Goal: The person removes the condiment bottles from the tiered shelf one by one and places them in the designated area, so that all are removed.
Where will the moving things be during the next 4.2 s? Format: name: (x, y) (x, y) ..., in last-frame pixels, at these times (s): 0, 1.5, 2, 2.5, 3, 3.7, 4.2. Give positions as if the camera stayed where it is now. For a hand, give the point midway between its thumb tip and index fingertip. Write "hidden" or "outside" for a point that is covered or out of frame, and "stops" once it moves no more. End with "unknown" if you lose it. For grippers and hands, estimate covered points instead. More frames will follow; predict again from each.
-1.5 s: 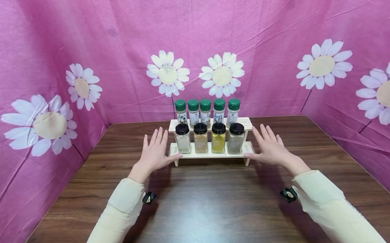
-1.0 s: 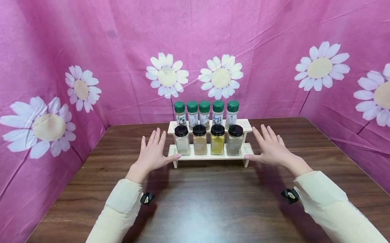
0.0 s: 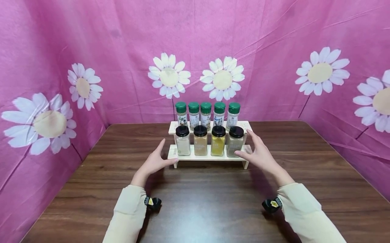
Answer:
black-lidded jar of gray spice: (235, 142) (235, 142) (236, 142) (244, 143) (262, 144) (269, 138) (263, 134)
right hand: (247, 141) (238, 141) (239, 141) (248, 141) (266, 142) (273, 137) (267, 132)

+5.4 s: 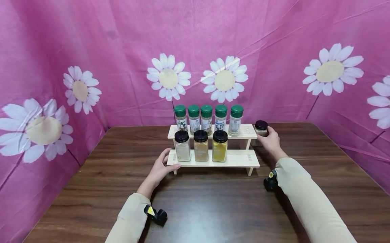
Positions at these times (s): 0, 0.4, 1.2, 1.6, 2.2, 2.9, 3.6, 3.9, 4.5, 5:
black-lidded jar of yellow spice: (219, 146) (219, 146) (219, 146) (219, 146) (219, 146) (219, 146) (219, 146) (220, 146) (225, 149) (245, 152)
right hand: (265, 131) (265, 129) (278, 127) (279, 123) (247, 135) (224, 143) (222, 144) (221, 143) (227, 145) (248, 148)

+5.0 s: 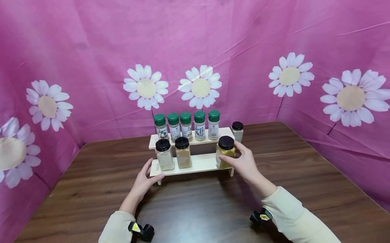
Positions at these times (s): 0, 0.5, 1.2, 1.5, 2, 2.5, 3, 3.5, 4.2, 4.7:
black-lidded jar of yellow spice: (225, 153) (246, 149) (254, 142) (256, 137) (256, 134) stops
right hand: (227, 149) (250, 145) (260, 139) (261, 134) (261, 131) (259, 130) (263, 132) (265, 135) (255, 138) (239, 147)

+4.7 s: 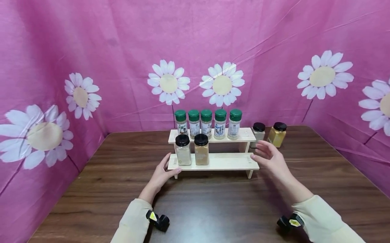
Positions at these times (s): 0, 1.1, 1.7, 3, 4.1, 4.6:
black-lidded jar of brown spice: (202, 150) (202, 150) (201, 150) (208, 153) (251, 151) (271, 152)
right hand: (260, 149) (210, 152) (204, 151) (209, 152) (253, 151) (275, 152)

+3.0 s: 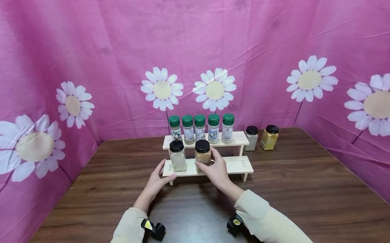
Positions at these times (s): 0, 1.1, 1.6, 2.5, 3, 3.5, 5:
black-lidded jar of brown spice: (203, 157) (244, 153) (264, 154) (282, 153) (288, 147) (292, 142) (288, 138)
right hand: (204, 156) (247, 153) (268, 154) (287, 152) (294, 147) (298, 142) (292, 139)

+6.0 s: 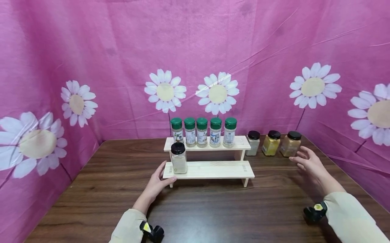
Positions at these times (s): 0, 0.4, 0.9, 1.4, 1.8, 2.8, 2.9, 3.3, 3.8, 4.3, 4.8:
black-lidded jar of white spice: (179, 159) (179, 159) (179, 159) (179, 159) (179, 159) (179, 158) (179, 158) (179, 158) (179, 158) (186, 159) (200, 160)
right hand: (303, 152) (289, 158) (254, 162) (228, 163) (216, 163) (184, 161) (183, 160) (182, 158) (183, 158) (189, 159) (204, 160)

